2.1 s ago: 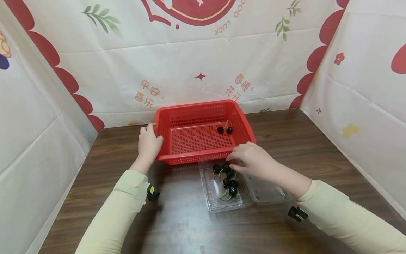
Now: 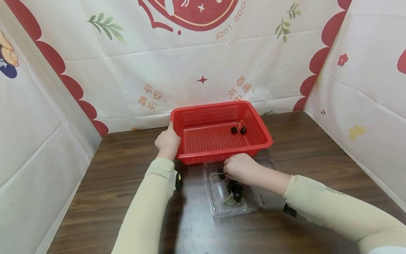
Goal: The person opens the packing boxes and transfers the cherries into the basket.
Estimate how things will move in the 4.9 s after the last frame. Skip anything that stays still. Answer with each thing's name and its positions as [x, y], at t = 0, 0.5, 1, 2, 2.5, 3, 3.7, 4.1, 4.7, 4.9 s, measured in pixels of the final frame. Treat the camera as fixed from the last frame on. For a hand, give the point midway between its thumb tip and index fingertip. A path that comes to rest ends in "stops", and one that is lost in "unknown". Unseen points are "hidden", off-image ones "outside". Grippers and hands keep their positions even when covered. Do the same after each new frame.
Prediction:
pair of dark cherries: [224, 173] [222, 165] [234, 147] [240, 132] [239, 131] [239, 132] [240, 135] stops
left hand: [180, 127] [180, 135] stops
right hand: [236, 174] [235, 162] [246, 142] [251, 127] [250, 123] [248, 125] [248, 128] stops

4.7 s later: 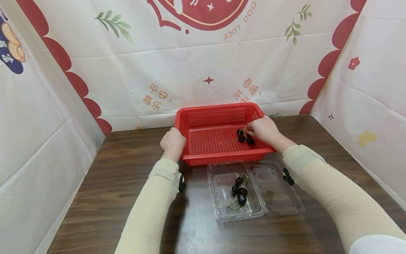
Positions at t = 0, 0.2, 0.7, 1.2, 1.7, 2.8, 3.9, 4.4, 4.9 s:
pair of dark cherries: [241, 198] [241, 198] [241, 198] [241, 198] [241, 198] [235, 206] [234, 204] [235, 200] [238, 193]
right hand: [255, 132] [254, 132] [252, 127] [245, 138] [238, 167] [239, 205] [239, 201] [234, 198] [234, 191]

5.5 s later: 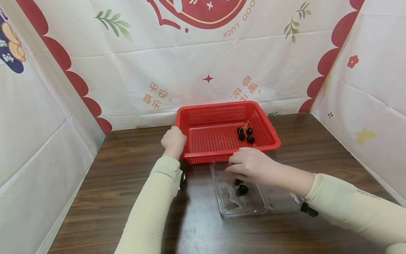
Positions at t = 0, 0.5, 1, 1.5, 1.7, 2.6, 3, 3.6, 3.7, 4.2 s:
pair of dark cherries: [240, 183] [243, 153] [246, 139] [247, 132] [246, 131] [245, 131] [241, 130] [241, 134] [241, 135] [244, 141]
right hand: [235, 173] [242, 149] [250, 134] [255, 125] [256, 125] [256, 130] stops

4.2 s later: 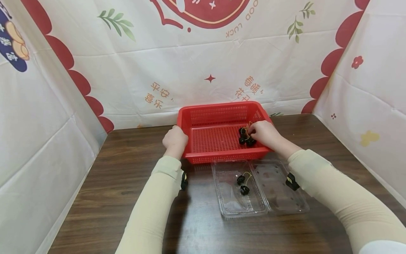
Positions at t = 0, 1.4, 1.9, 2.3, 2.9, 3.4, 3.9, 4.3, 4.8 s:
right hand: [257, 133] [255, 133] [255, 129] [254, 133] [249, 159] [258, 173] [264, 177] stops

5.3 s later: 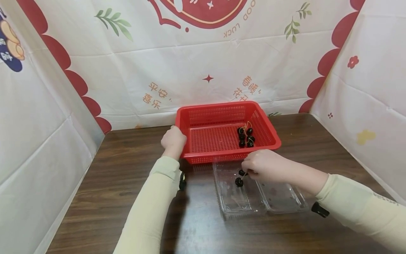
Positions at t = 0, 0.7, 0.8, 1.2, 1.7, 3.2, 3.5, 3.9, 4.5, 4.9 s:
pair of dark cherries: [241, 177] [244, 158] [246, 154] [248, 140] [244, 130] [246, 121] [246, 118] [244, 116] [244, 119] [245, 124]
right hand: [257, 172] [257, 157] [258, 152] [259, 136] [253, 122] [255, 112] [255, 111] [253, 109] [255, 110] [252, 116]

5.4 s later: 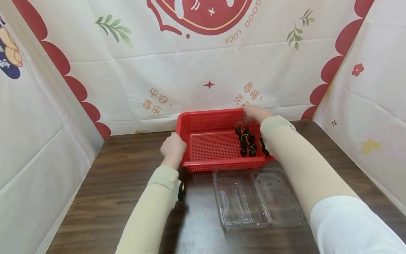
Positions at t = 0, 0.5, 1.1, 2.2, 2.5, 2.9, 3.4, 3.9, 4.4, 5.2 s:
left hand: [185, 141] [185, 141] [186, 139] [181, 121] [180, 126] [173, 134] [168, 151] [161, 151] unknown
right hand: [253, 123] [251, 120] [249, 117] [248, 117] [255, 124] [259, 137] [265, 146] [267, 145] unknown

